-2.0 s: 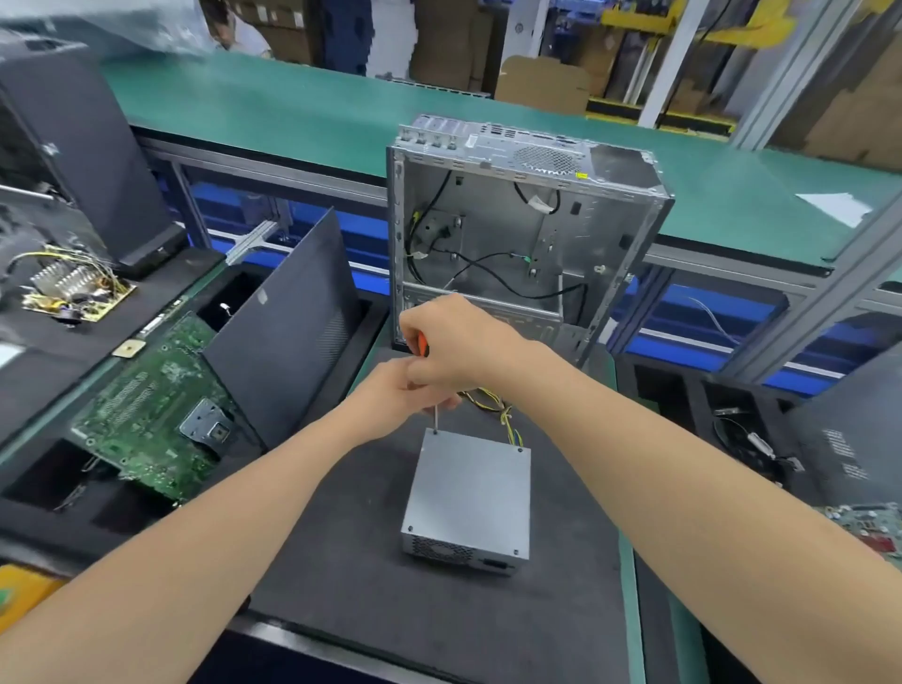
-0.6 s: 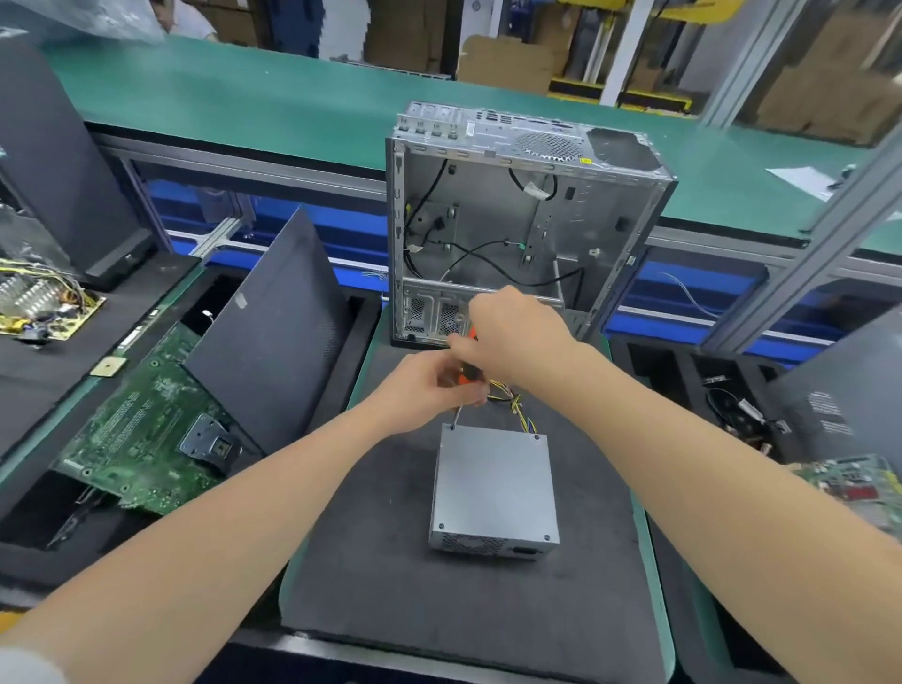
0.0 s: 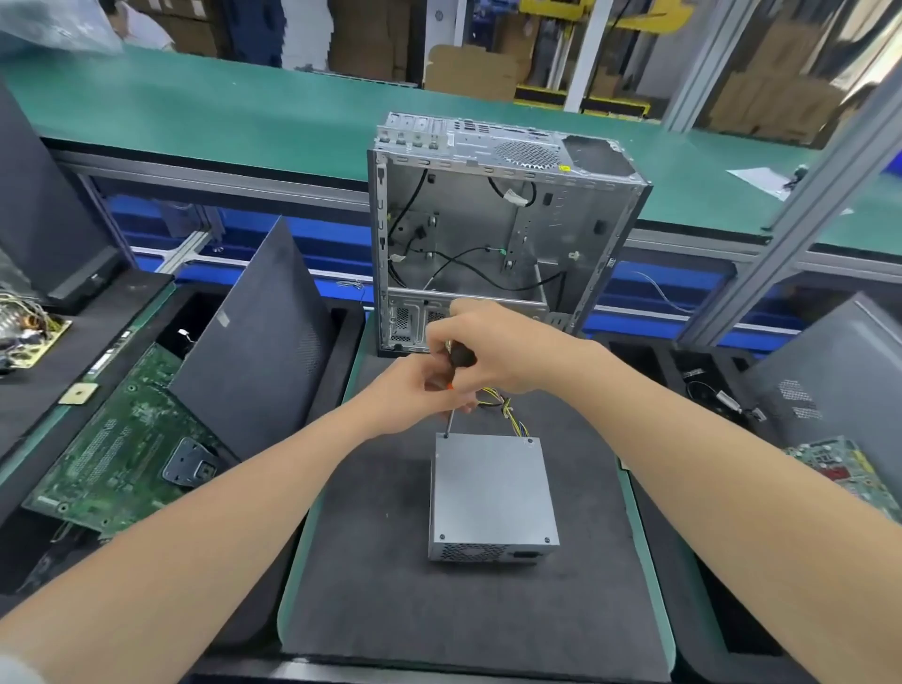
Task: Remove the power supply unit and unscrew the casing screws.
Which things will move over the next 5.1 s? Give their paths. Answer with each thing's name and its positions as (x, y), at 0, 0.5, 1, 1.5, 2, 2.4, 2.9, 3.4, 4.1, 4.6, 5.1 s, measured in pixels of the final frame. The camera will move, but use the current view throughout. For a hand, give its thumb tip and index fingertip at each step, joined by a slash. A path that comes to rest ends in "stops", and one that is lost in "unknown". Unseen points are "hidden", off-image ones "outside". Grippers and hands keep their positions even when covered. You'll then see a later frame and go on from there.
orange and black screwdriver: (457, 375) (455, 370) (454, 374) (455, 372) (454, 375) (456, 376) (456, 375) (462, 381) (510, 382) (558, 387) (564, 395)
small dark screw: (447, 436) (447, 436) (447, 436) (447, 436) (447, 436) (447, 436) (447, 436) (449, 435) hidden hidden (416, 424)
left hand: (472, 394)/(471, 390) (475, 392)/(472, 386) (467, 388)/(466, 386) (473, 391)/(470, 382) (467, 394)/(462, 389) (475, 398)/(467, 386) (468, 395)/(467, 390) (449, 441)/(448, 435) (405, 425)/(411, 423) (475, 402)/(506, 400) (490, 430)/(528, 434)
right hand: (461, 384)/(450, 364) (443, 345)/(460, 335) (460, 377)/(453, 365) (442, 346)/(462, 338) (465, 377)/(452, 374) (450, 350)/(469, 343) (470, 379)/(455, 378) (458, 361)/(458, 353) (512, 362)/(511, 355) (561, 368)/(561, 361) (566, 376)/(569, 369)

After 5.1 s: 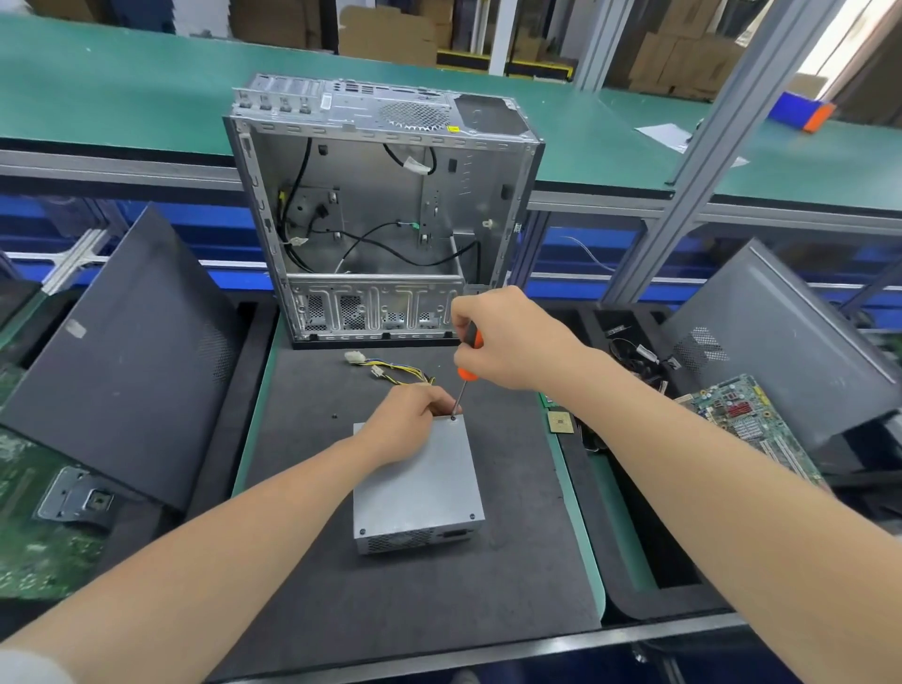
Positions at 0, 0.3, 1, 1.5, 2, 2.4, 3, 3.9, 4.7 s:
orange and black screwdriver: (468, 369) (468, 369) (466, 370) (467, 366) (446, 355) (449, 367) (463, 367) (463, 365) (468, 356)
left hand: (410, 413)/(450, 412) (409, 414)/(450, 413) (410, 413)/(448, 414) (456, 405)/(469, 398) (476, 367)/(473, 370) (470, 374)/(478, 388) (447, 415)/(464, 411) (449, 416)/(463, 410) (461, 418)/(468, 394)
right hand: (469, 350)/(470, 342) (467, 348)/(470, 342) (464, 349)/(466, 342) (454, 326)/(480, 333) (447, 344)/(454, 340) (436, 310)/(462, 314) (456, 328)/(483, 328) (457, 312)/(470, 311) (456, 330)/(470, 329)

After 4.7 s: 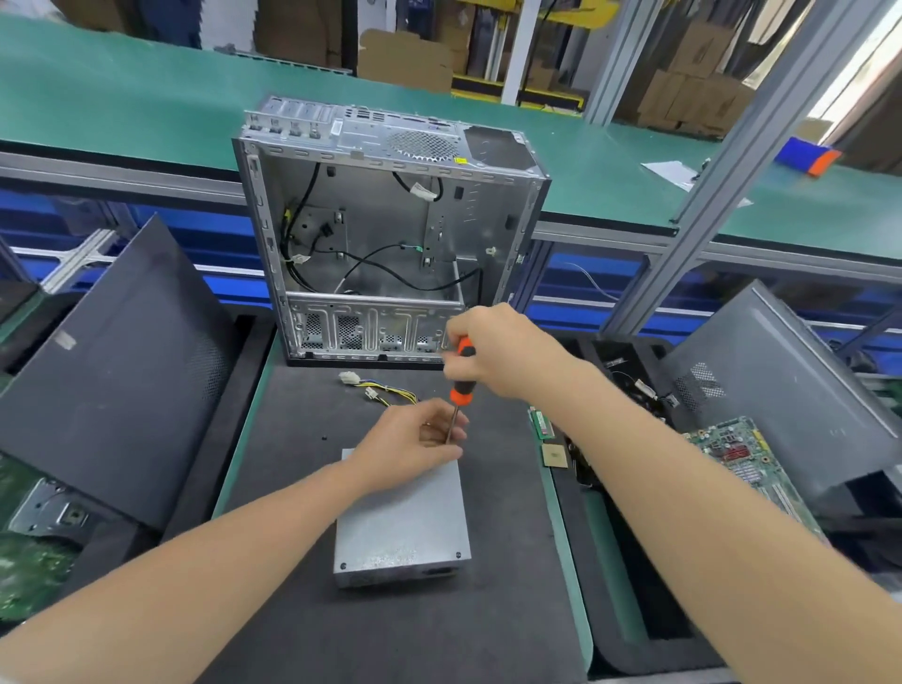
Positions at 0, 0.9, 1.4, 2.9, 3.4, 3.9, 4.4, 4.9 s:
orange and black screwdriver: (462, 389) (461, 370) (464, 376) (460, 375) (460, 372) (458, 374) (458, 374) (455, 394)
left hand: (452, 450)/(461, 426) (468, 400)/(465, 389) (471, 410)/(466, 405) (472, 406)/(472, 395) (472, 407)/(471, 396) (463, 405)/(454, 406) (467, 407)/(467, 395) (472, 409)/(468, 406)
right hand: (452, 362)/(466, 362) (452, 353)/(469, 346) (457, 383)/(457, 365) (466, 388)/(445, 365) (455, 372)/(454, 365) (439, 380)/(458, 359) (455, 380)/(446, 369) (437, 349)/(471, 347)

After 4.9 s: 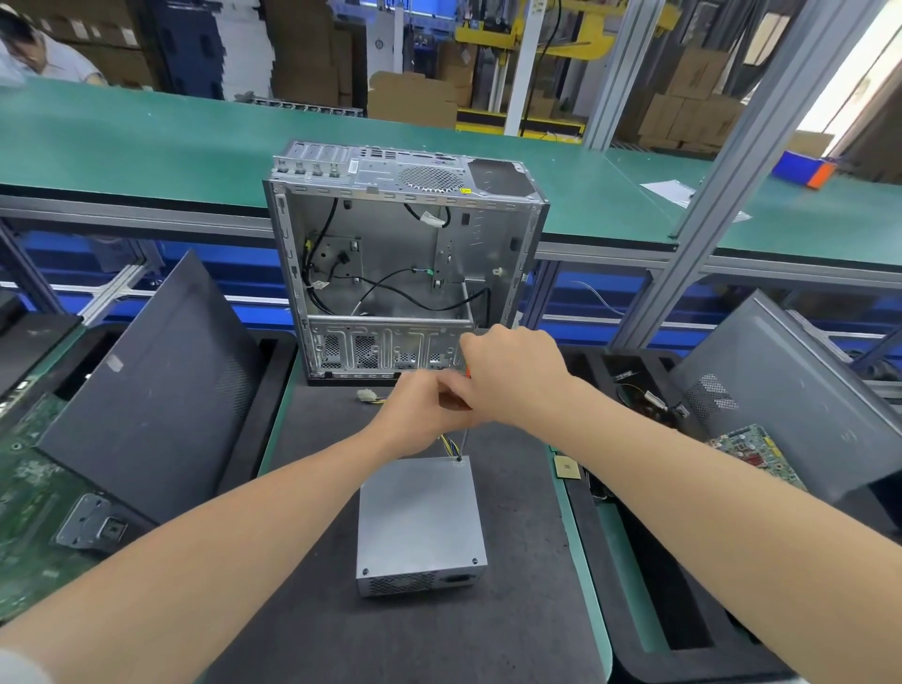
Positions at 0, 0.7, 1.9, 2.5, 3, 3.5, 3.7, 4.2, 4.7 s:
orange and black screwdriver: (467, 403) (467, 392) (465, 399) (467, 386) (467, 385) (469, 403) (470, 406) (468, 377) (413, 402)
left hand: (483, 417)/(479, 415) (478, 418)/(470, 415) (483, 417)/(481, 407) (471, 414)/(460, 413) (478, 420)/(477, 407) (459, 456)/(462, 442) (460, 461)/(458, 458) (392, 423)/(391, 430) (344, 470)/(342, 468)
right hand: (448, 362)/(480, 359) (472, 399)/(461, 394) (456, 369)/(472, 362) (448, 378)/(476, 365) (468, 387)/(460, 376) (468, 377)/(473, 369) (467, 379)/(472, 372) (467, 348)/(478, 346) (413, 375)/(423, 371)

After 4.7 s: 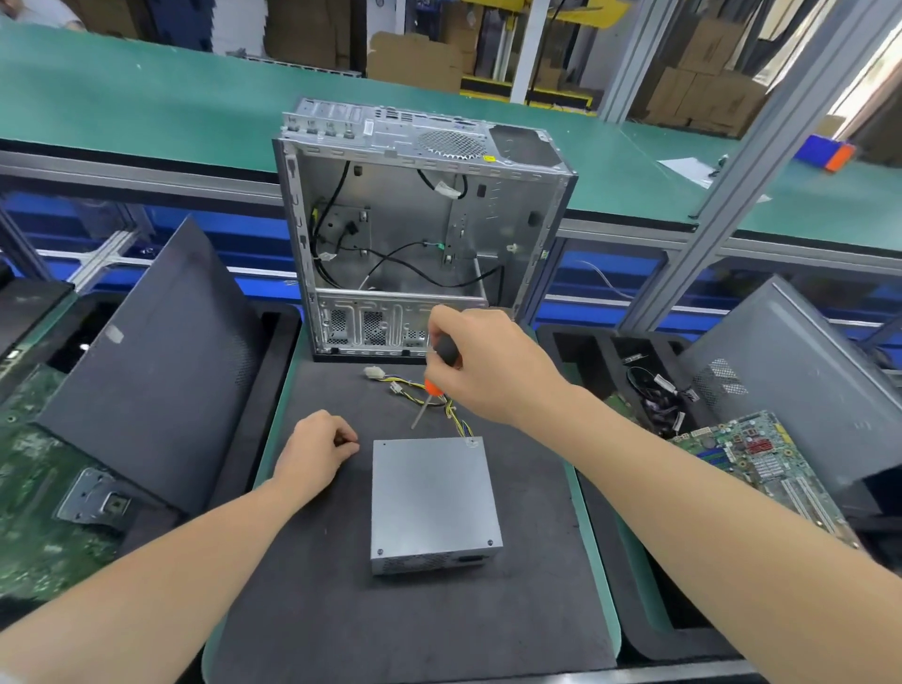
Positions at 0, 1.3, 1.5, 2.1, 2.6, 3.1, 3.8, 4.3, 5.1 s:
orange and black screwdriver: (435, 382) (398, 500) (400, 502) (397, 498) (391, 502) (381, 511) (383, 475) (373, 482) (383, 488)
left hand: (352, 448)/(351, 446) (349, 544)/(383, 535) (381, 572)/(392, 545) (386, 555)/(388, 525) (387, 555)/(389, 533) (394, 543)/(389, 537) (404, 501)/(401, 504) (394, 491)/(405, 492) (396, 502)/(405, 489)
right hand: (436, 354)/(446, 350) (396, 460)/(406, 455) (394, 462)/(404, 457) (391, 460)/(401, 455) (387, 464)/(394, 459) (348, 441)/(396, 446) (363, 467)/(388, 442) (367, 487)/(359, 484) (397, 496)/(376, 489)

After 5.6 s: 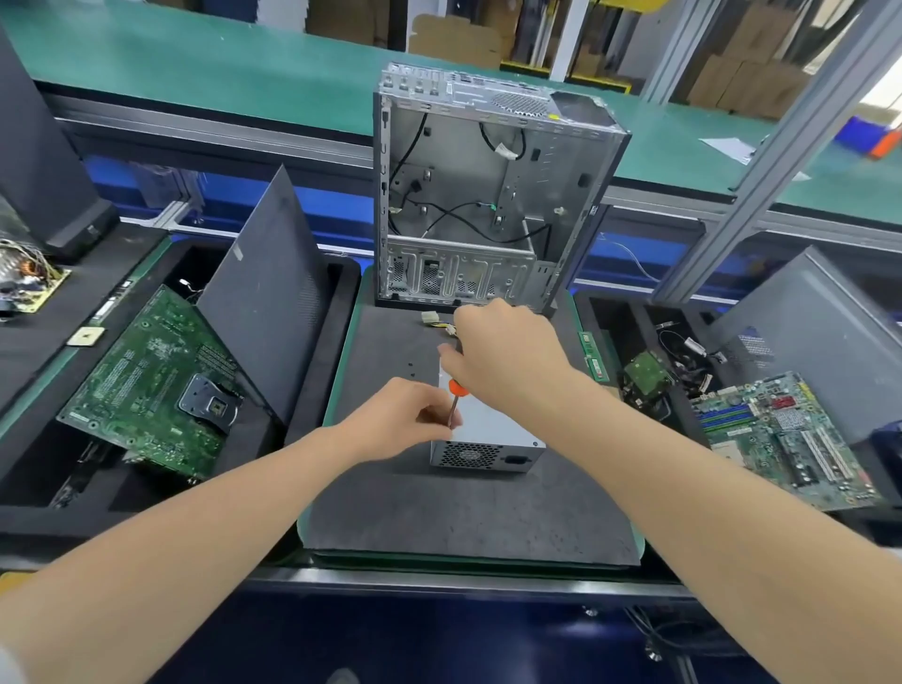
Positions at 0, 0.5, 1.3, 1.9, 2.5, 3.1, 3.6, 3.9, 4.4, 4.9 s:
right hand: (450, 335)/(481, 342) (472, 376)/(455, 368) (459, 369)/(448, 355) (469, 373)/(454, 379) (441, 344)/(461, 343) (430, 328)/(484, 347) (469, 368)/(443, 383) (431, 328)/(491, 346) (492, 363)/(455, 371) (447, 343)/(484, 342)

